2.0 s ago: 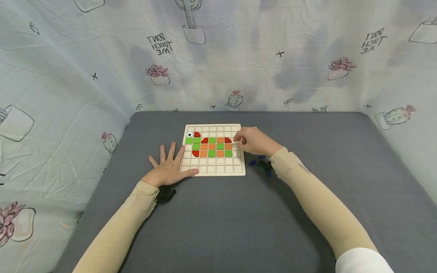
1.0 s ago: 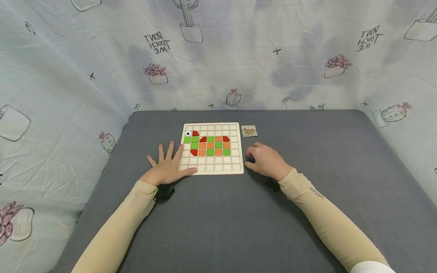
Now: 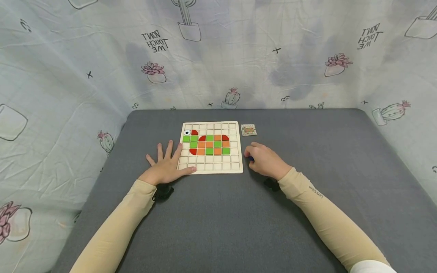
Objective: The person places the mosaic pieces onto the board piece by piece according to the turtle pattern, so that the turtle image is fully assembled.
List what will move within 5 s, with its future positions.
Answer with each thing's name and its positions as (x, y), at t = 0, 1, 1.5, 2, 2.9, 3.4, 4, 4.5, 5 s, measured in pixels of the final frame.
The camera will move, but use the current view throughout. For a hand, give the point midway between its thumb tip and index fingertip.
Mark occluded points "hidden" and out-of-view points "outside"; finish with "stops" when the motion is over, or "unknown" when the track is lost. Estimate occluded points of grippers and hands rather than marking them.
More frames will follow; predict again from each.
blue semicircle mosaic piece: (251, 158) hidden hidden (237, 140) (236, 142) stops
right hand: (248, 161) (246, 162) (246, 160) (236, 143) (231, 144) (233, 140) (253, 149) (254, 155) (256, 157)

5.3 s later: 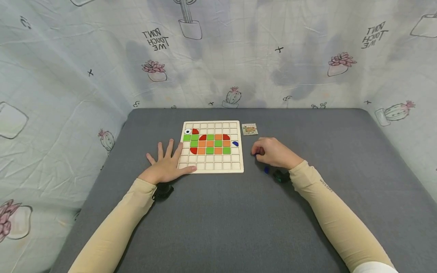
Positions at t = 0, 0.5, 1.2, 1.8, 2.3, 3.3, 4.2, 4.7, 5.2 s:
blue semicircle mosaic piece: (248, 153) (225, 153) (200, 157) (201, 160) stops
blue semicircle mosaic piece: (266, 170) (266, 170) (266, 170) (266, 170) (266, 170) (266, 170) (266, 169) (265, 169) (249, 165)
right hand: (253, 156) (223, 155) (197, 159) (196, 162) (216, 162) (265, 166) (263, 173) stops

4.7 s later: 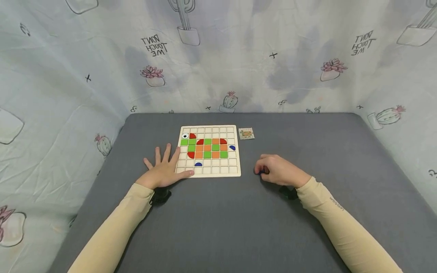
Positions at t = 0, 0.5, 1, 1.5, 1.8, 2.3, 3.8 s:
blue semicircle mosaic piece: (262, 171) (246, 168) (231, 164) (217, 160) (213, 162) stops
right hand: (259, 176) (257, 176) (241, 164) (213, 163) stops

